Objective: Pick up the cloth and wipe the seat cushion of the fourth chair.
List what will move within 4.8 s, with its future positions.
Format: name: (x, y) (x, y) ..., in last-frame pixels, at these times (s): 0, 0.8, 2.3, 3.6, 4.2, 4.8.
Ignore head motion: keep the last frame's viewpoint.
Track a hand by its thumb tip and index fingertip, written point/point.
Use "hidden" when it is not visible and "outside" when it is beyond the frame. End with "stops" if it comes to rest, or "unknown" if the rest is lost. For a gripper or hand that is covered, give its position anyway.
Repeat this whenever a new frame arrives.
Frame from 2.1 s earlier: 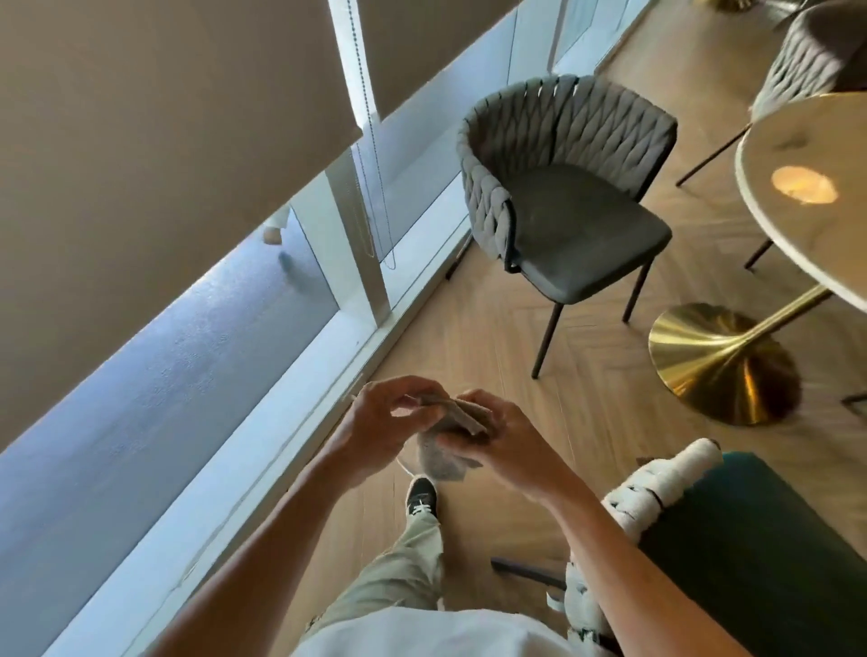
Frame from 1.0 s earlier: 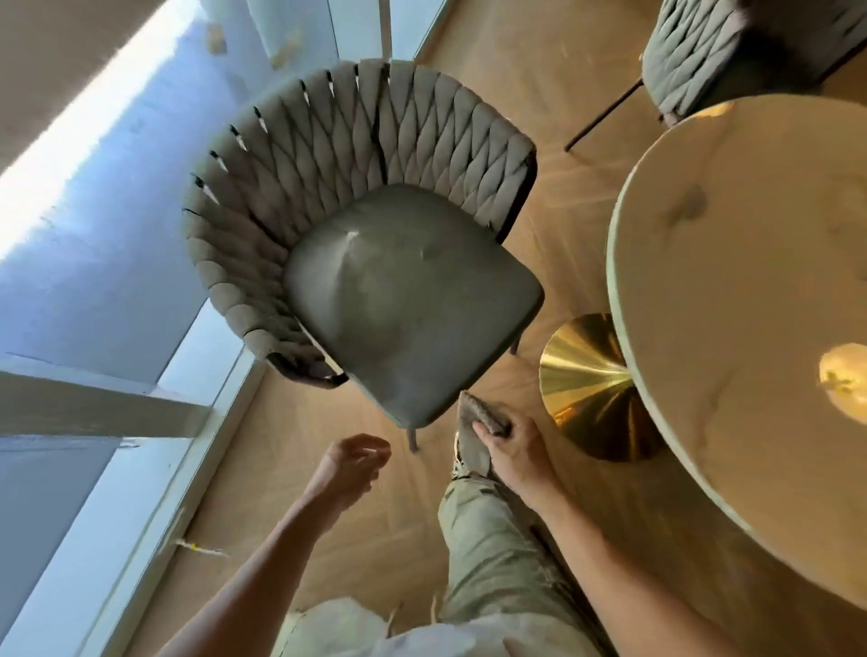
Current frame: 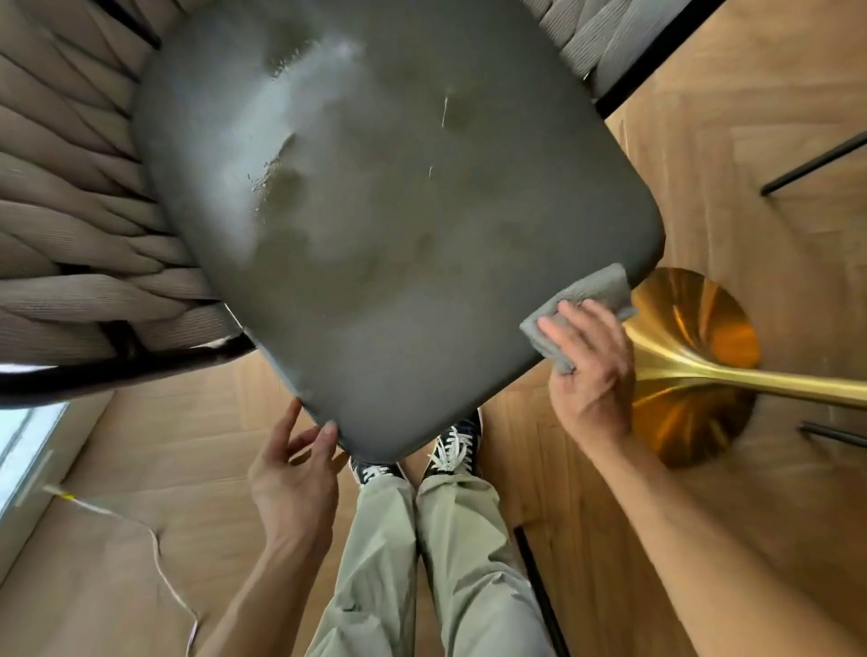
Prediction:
grey cleaning cloth: (578, 314) (613, 252) (649, 197) (639, 183) (357, 373) (610, 197)
left hand: (333, 423)/(302, 389) (334, 416)/(301, 385) (319, 395)/(306, 390) (314, 390)/(294, 386) (268, 390)/(294, 394) (304, 382)/(294, 388)
right hand: (572, 347)/(550, 313) (612, 292)/(587, 253) (659, 213)/(647, 174) (652, 202)/(631, 173) (329, 404)/(308, 382) (604, 236)/(586, 199)

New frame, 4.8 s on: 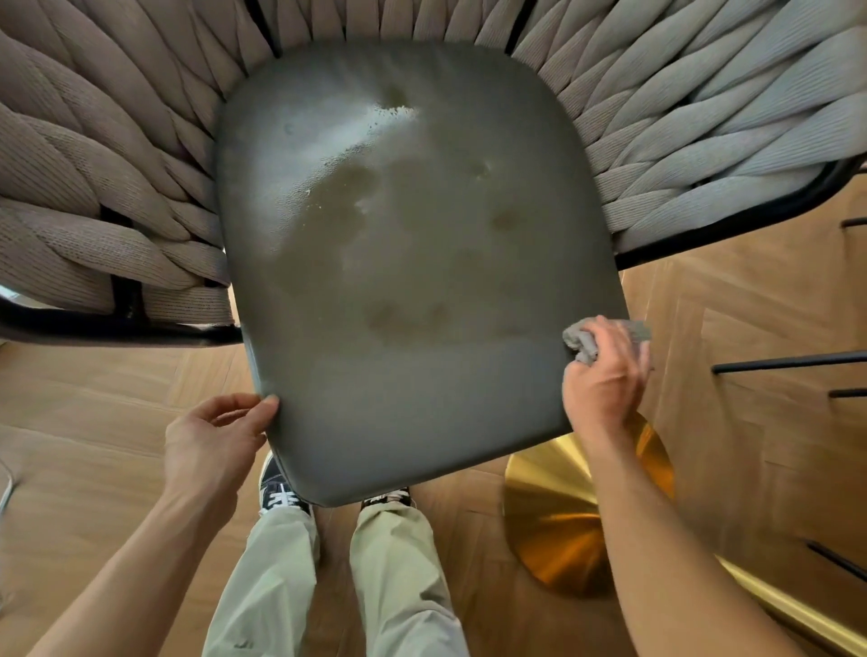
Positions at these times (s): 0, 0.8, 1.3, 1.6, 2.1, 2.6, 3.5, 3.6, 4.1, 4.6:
grey cleaning cloth: (604, 339) (304, 391) (515, 326) (620, 292) (393, 347) (428, 317) (383, 320) (312, 335) (496, 277) (600, 255)
left hand: (277, 395)/(264, 397) (226, 365)/(260, 384) (270, 370)/(267, 381) (270, 365)/(241, 357) (231, 352)/(260, 363) (254, 342)/(265, 361) (242, 325)/(264, 342) (217, 324)/(262, 344) (267, 329)/(246, 319) (275, 333)/(249, 318)
right hand: (588, 368)/(584, 331) (259, 425)/(253, 387) (499, 349)/(484, 316) (624, 311)/(618, 276) (359, 370)/(356, 337) (413, 339)/(401, 307) (367, 345)/(348, 313) (277, 355)/(262, 331) (492, 290)/(474, 262) (579, 279)/(570, 246)

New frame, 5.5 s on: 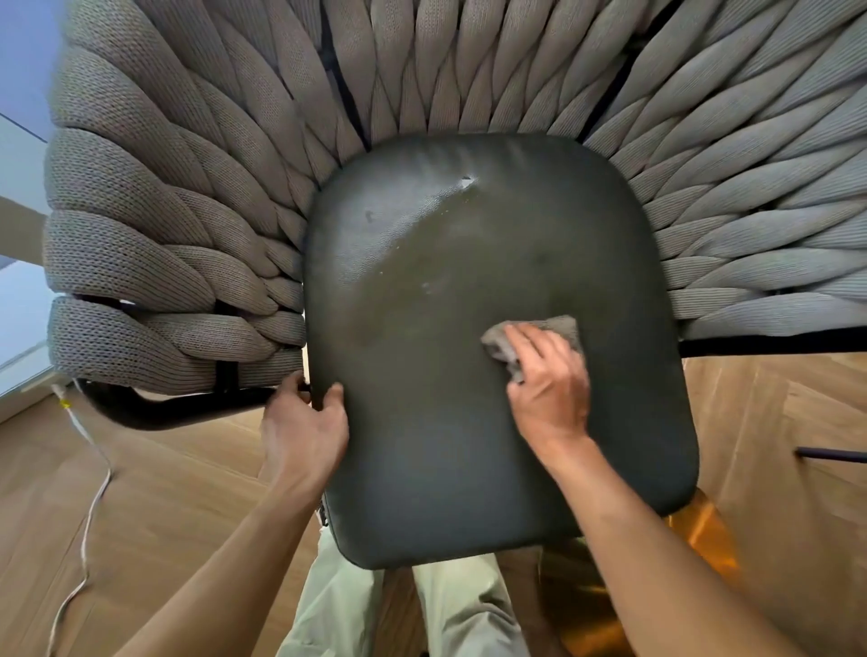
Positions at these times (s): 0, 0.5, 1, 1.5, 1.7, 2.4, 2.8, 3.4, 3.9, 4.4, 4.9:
grey cleaning cloth: (531, 343) (631, 321) (348, 345) (608, 304) (654, 296) (342, 321) (500, 300) (619, 277) (350, 302) (559, 265) (613, 255)
left hand: (333, 380)/(305, 375) (338, 374)/(317, 360) (274, 344)/(303, 375) (341, 349)/(306, 338) (343, 349)/(308, 339) (271, 309)/(301, 342) (324, 318)/(314, 325) (332, 324)/(306, 315) (265, 297)/(294, 325) (340, 298)/(305, 302) (339, 299)/(301, 292)
right hand: (526, 369)/(512, 328) (622, 342)/(609, 309) (304, 367)/(308, 346) (601, 332)/(583, 298) (667, 314)/(649, 284) (305, 347)/(303, 323) (486, 323)/(476, 294) (604, 297)/(598, 271) (295, 327)/(303, 290) (551, 291)/(546, 257) (600, 279)/(597, 253)

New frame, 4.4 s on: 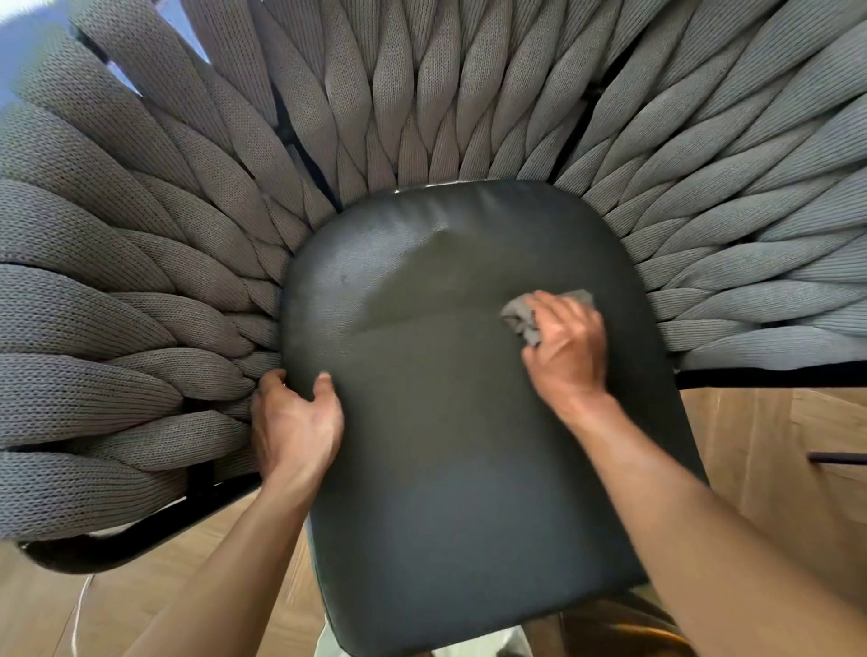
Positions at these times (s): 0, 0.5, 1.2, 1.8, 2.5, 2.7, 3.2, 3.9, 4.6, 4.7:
grey cleaning cloth: (545, 312) (598, 296) (366, 329) (608, 264) (326, 313) (376, 296) (594, 242) (328, 287) (560, 227) (575, 223)
left hand: (322, 370)/(286, 374) (321, 369)/(282, 364) (288, 348)/(297, 370) (332, 359)/(283, 338) (261, 323)/(284, 341) (313, 336)/(288, 325) (323, 330)/(296, 310) (250, 290)/(279, 322) (318, 307)/(288, 302) (322, 307)/(290, 291)
right hand: (539, 338)/(530, 303) (587, 321)/(581, 294) (352, 345)/(346, 325) (624, 295)/(614, 250) (276, 343)/(283, 319) (360, 321)/(354, 299) (610, 272)/(600, 228) (282, 323)/(282, 287) (562, 257)/(554, 215) (588, 249)/(582, 205)

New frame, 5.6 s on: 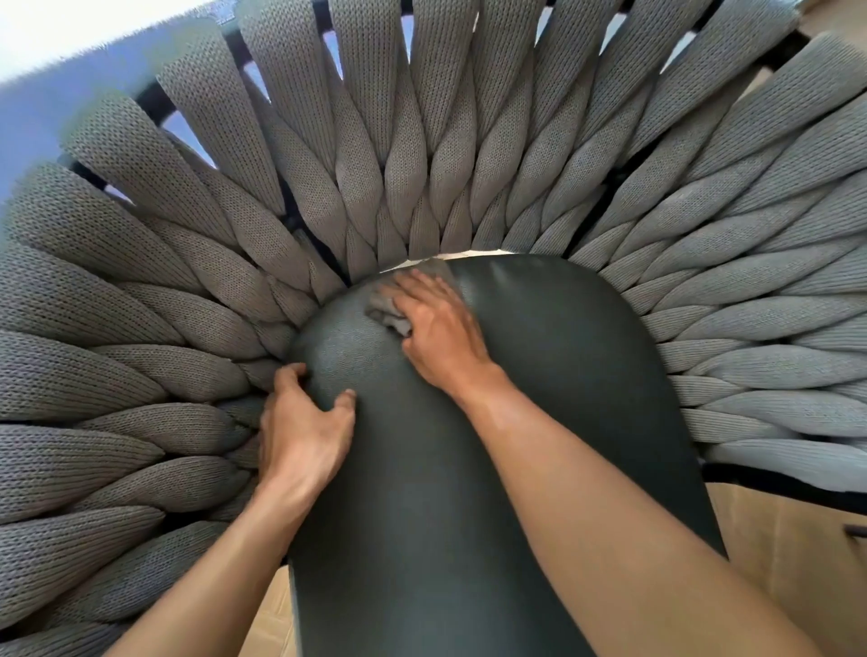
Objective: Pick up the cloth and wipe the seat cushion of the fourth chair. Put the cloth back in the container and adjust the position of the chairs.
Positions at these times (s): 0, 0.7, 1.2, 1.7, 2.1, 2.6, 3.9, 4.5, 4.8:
grey cleaning cloth: (412, 291) (628, 360) outside hidden hidden hidden hidden hidden hidden
left hand: (351, 386)/(306, 365) (416, 442)/(347, 403) outside unknown
right hand: (406, 322)/(394, 299) (630, 366)/(608, 333) outside unknown

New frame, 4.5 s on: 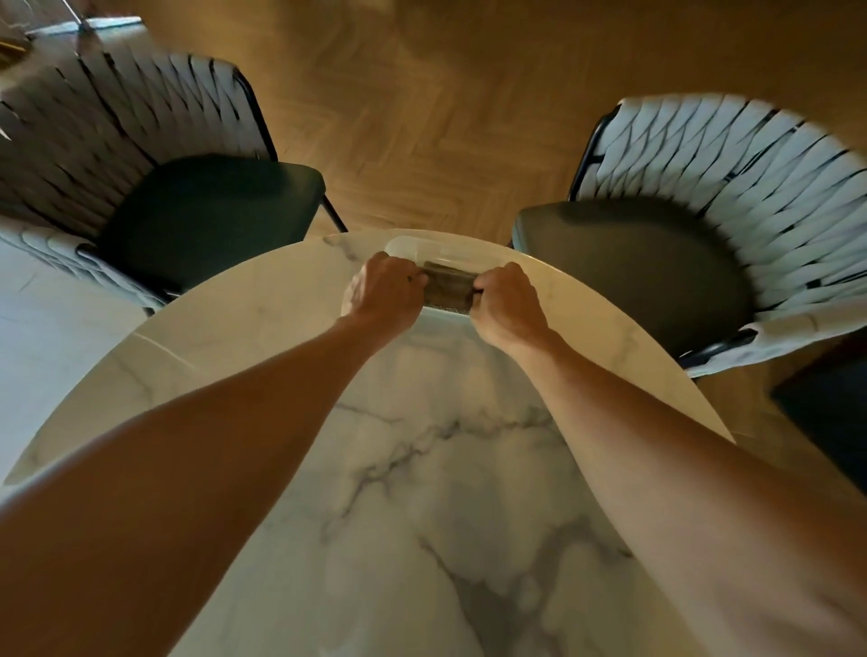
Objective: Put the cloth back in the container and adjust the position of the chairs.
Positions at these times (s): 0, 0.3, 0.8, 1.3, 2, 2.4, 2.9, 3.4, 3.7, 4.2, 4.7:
left hand: (418, 270)/(419, 273) (410, 320)/(413, 310) outside/(399, 634) outside unknown
right hand: (480, 295)/(474, 295) (495, 311)/(485, 301) (560, 655)/(541, 623) outside unknown

